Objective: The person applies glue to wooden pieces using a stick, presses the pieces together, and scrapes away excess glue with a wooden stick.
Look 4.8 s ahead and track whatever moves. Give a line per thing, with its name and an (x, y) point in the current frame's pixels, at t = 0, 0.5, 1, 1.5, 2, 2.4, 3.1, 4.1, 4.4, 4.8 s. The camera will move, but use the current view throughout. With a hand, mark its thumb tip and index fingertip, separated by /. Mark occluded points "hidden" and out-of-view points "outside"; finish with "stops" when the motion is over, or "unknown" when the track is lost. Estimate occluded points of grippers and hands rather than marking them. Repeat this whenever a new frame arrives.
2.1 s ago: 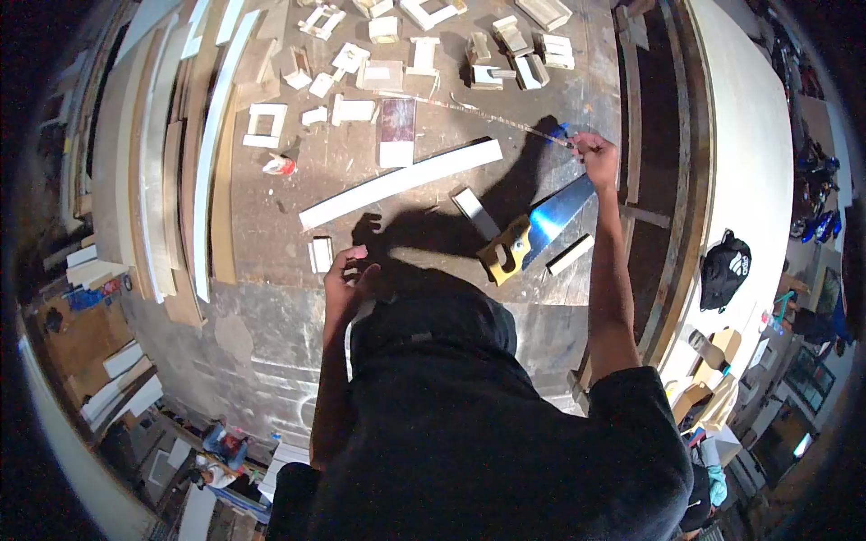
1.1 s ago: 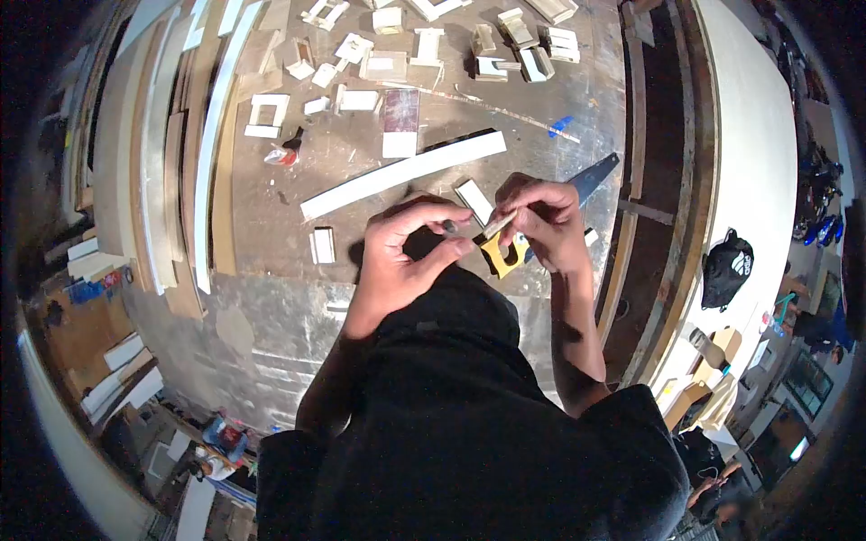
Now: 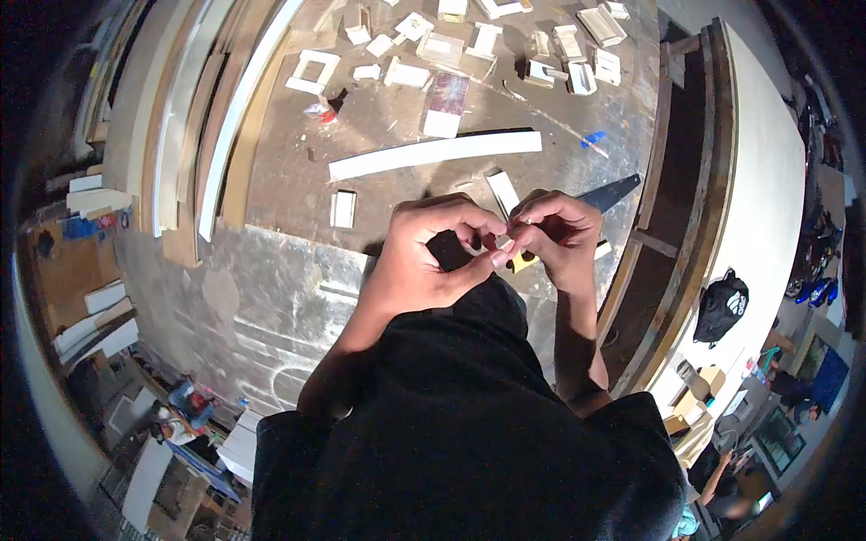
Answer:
small thin wooden piece: (505, 242) (442, 238) (346, 251) (351, 209) (334, 197) stops
left hand: (495, 250)/(501, 233) (426, 241)/(432, 240) (331, 249)/(335, 247) (288, 230)/(293, 228) (320, 204)/(318, 196) (330, 197)/(325, 192) stops
right hand: (516, 230)/(521, 218) (463, 246)/(458, 227) (364, 249)/(359, 237) (365, 217)/(357, 207) (344, 200)/(344, 192) (346, 202)/(346, 193) (349, 203)/(350, 192) (390, 194)/(391, 185) (405, 187)/(402, 177) (346, 200)/(346, 191)

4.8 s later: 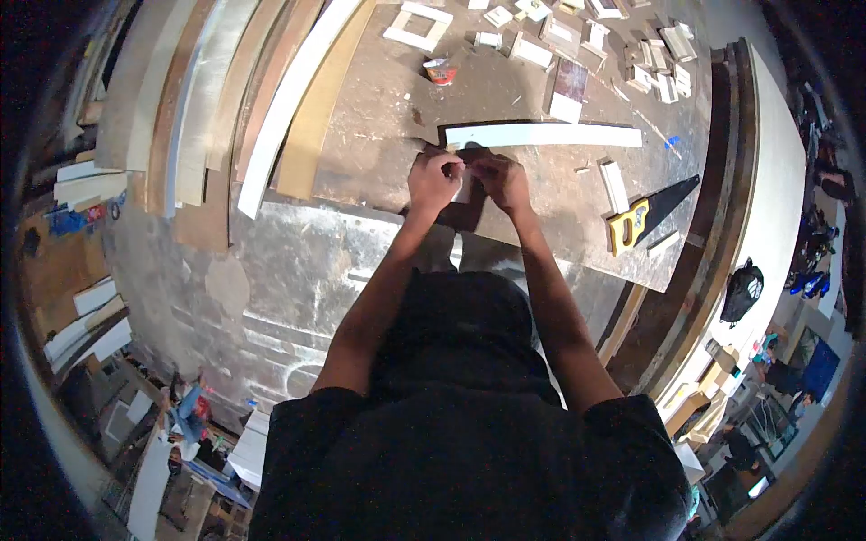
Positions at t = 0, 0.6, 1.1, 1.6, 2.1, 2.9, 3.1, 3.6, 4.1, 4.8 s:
small thin wooden piece: (463, 165) (422, 161) (345, 211) (332, 165) (347, 122) (393, 117) (392, 128) (384, 137) (389, 150) (358, 144)
flat wooden glue stick: (440, 65) (440, 65) (453, 66) (458, 57) (475, 94) (515, 84) (513, 101) (526, 132) (522, 142) (533, 165)
left hand: (460, 166)/(458, 161) (424, 157)/(429, 157) (341, 206)/(349, 195) (322, 164)/(328, 154) (329, 128)/(342, 106) (379, 123)/(390, 114) (374, 129)/(390, 123) (369, 157)/(371, 124) (370, 170)/(372, 135) (332, 154)/(350, 122)
right hand: (478, 172)/(478, 162) (457, 106)/(465, 76) (451, 61)/(464, 65) (476, 44)/(476, 59) (520, 46)/(516, 78) (583, 31)/(564, 66) (585, 54)/(565, 76) (591, 97)/(582, 126) (572, 100)/(559, 132) (586, 204)/(595, 161)

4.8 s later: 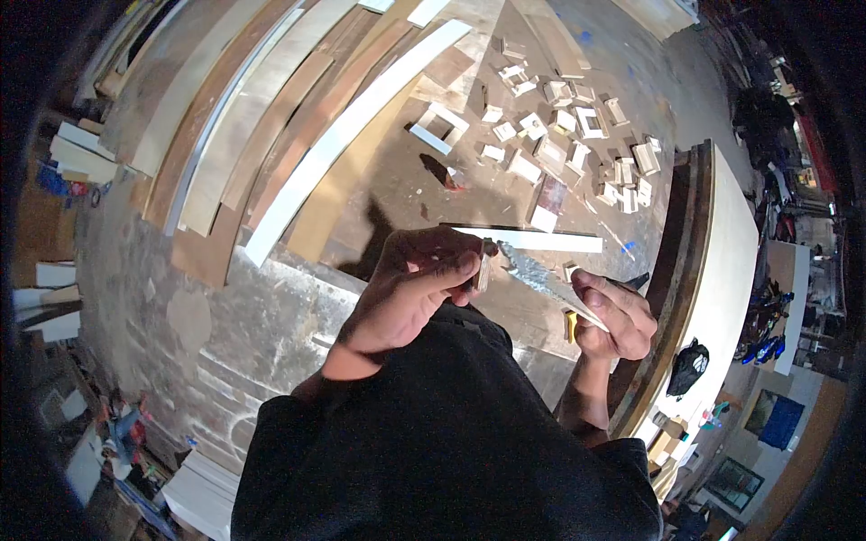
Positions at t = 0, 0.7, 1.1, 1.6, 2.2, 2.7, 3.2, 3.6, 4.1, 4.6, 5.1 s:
small thin wooden piece: (484, 266) (492, 257) (484, 250) (487, 251) (487, 274) (495, 293) (497, 294) (486, 287) stops
flat wooden glue stick: (549, 284) (542, 307) (534, 302) (542, 276) (559, 289) (556, 270) (543, 277) (533, 272) (531, 277) (533, 284) (533, 296)
left hand: (469, 267)/(480, 252) (465, 259)/(482, 242) (456, 255)/(471, 230) (462, 259)/(480, 228) (474, 267)/(485, 257) (486, 293)/(494, 284) (486, 289)/(496, 280) (475, 282)/(487, 274) (473, 287)/(480, 276) (471, 284)/(479, 277) (471, 294)/(474, 283)
right hand: (583, 309)/(587, 290) (575, 316)/(583, 304) (564, 307)/(571, 299) (581, 302)/(586, 283) (614, 284)/(593, 288) (611, 264)/(594, 278) (586, 275)/(573, 295) (580, 272)/(567, 290) (583, 276)/(568, 294) (586, 283)/(573, 295) (582, 296)/(569, 305)

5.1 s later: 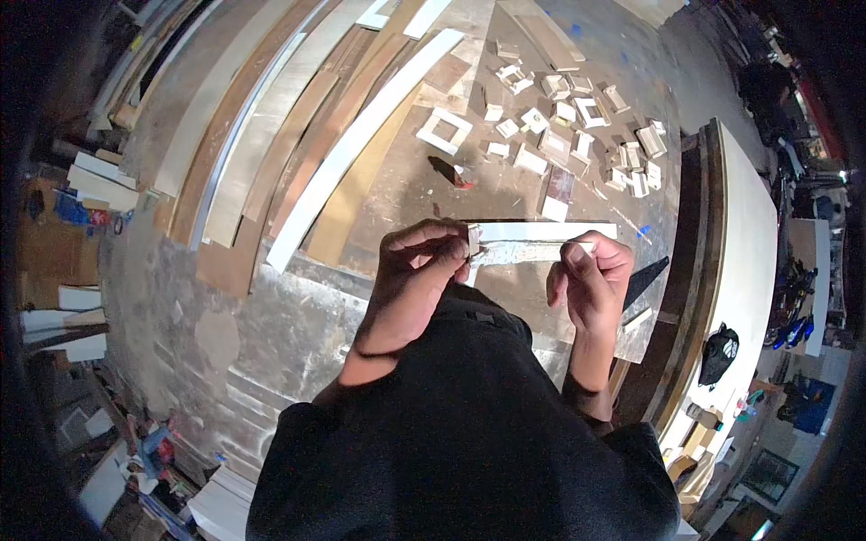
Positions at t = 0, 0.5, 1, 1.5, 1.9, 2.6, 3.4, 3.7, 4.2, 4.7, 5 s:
small thin wooden piece: (474, 242) (480, 243) (484, 238) (488, 234) (474, 227) (365, 281) (450, 233) (459, 262) (476, 256) (470, 251) (471, 252)
flat wooden glue stick: (525, 252) (531, 254) (535, 239) (534, 223) (531, 229) (475, 172) (466, 173) stops
left hand: (462, 252)/(464, 240) (469, 250)/(471, 239) (471, 246)/(472, 230) (475, 239)/(477, 225) (463, 228)/(470, 219) (355, 286)/(354, 275) (420, 262)/(414, 239) (455, 270)/(452, 229) (460, 247)/(458, 223) (464, 251)/(463, 243) (468, 256)/(464, 244)
right hand: (575, 248)/(564, 259) (585, 248)/(574, 261) (591, 239)/(581, 252) (588, 220)/(577, 233) (586, 223)/(576, 235) (481, 171)/(491, 177) (469, 246)/(463, 231) (473, 272)/(463, 259) (495, 264)/(492, 255) (482, 259)/(481, 253) (483, 257)/(481, 253)

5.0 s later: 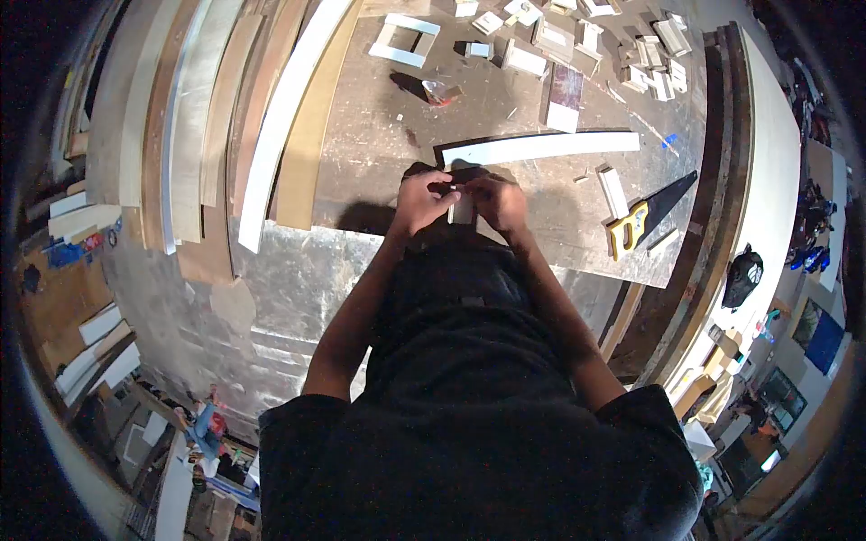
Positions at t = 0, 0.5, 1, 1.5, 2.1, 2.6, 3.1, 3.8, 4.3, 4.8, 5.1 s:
left hand: (458, 193)/(451, 177) (460, 187)/(451, 182) (459, 186)/(452, 182) (458, 185)/(451, 182) (460, 187)/(453, 182) (460, 185)/(452, 177) (461, 185)/(453, 181) (463, 186)/(454, 181) (451, 178)/(446, 178) (395, 212)/(399, 214) (384, 222)/(392, 232)
right hand: (476, 191)/(473, 186) (473, 190)/(473, 181) (478, 192)/(481, 184) (476, 190)/(479, 183) (478, 192)/(479, 185) (478, 187)/(481, 181) (479, 187)/(483, 182) (481, 188)/(483, 181) (490, 199)/(491, 191) (502, 188)/(501, 184) (553, 157)/(554, 155)

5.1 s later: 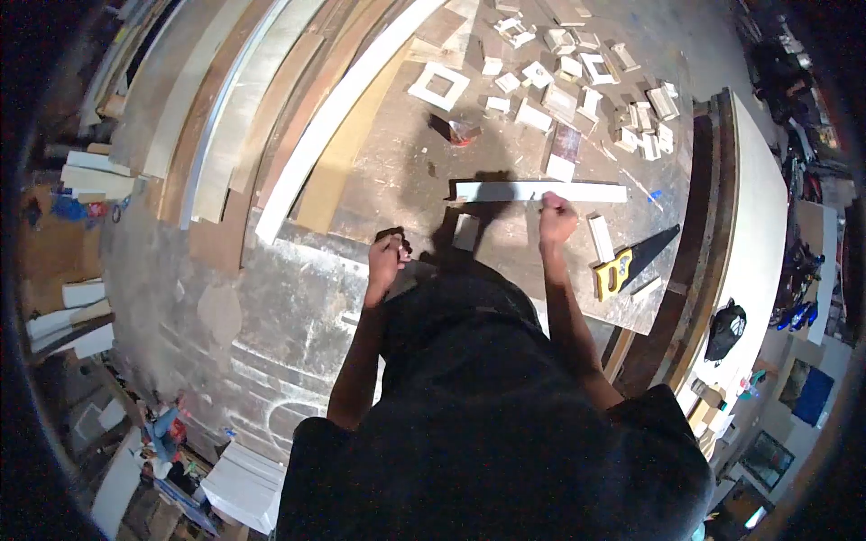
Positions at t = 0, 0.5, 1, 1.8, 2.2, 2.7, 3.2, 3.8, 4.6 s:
flat wooden glue stick: (463, 128) (463, 128) (463, 128) (463, 128) (463, 128) (463, 128) (463, 128) (463, 128) (481, 123)
small thin wooden piece: (575, 224) (579, 227) (544, 220) (514, 209) (540, 191) (525, 174) (460, 166) (388, 187) (391, 201)
left hand: (399, 234)/(404, 245) (388, 259)/(387, 262) (485, 239)/(486, 222) (495, 200)/(499, 190) (531, 191)/(530, 180) (521, 170)/(518, 162) (446, 159)/(444, 151) (376, 185)/(376, 170) (378, 198)/(378, 183)
right hand: (550, 196)/(550, 196) (573, 223)/(583, 220) (549, 224)/(552, 215) (526, 213)/(529, 202) (562, 181)/(555, 187) (545, 174)/(547, 175) (477, 173)/(480, 160) (471, 117)/(480, 116) (480, 117)/(490, 119)

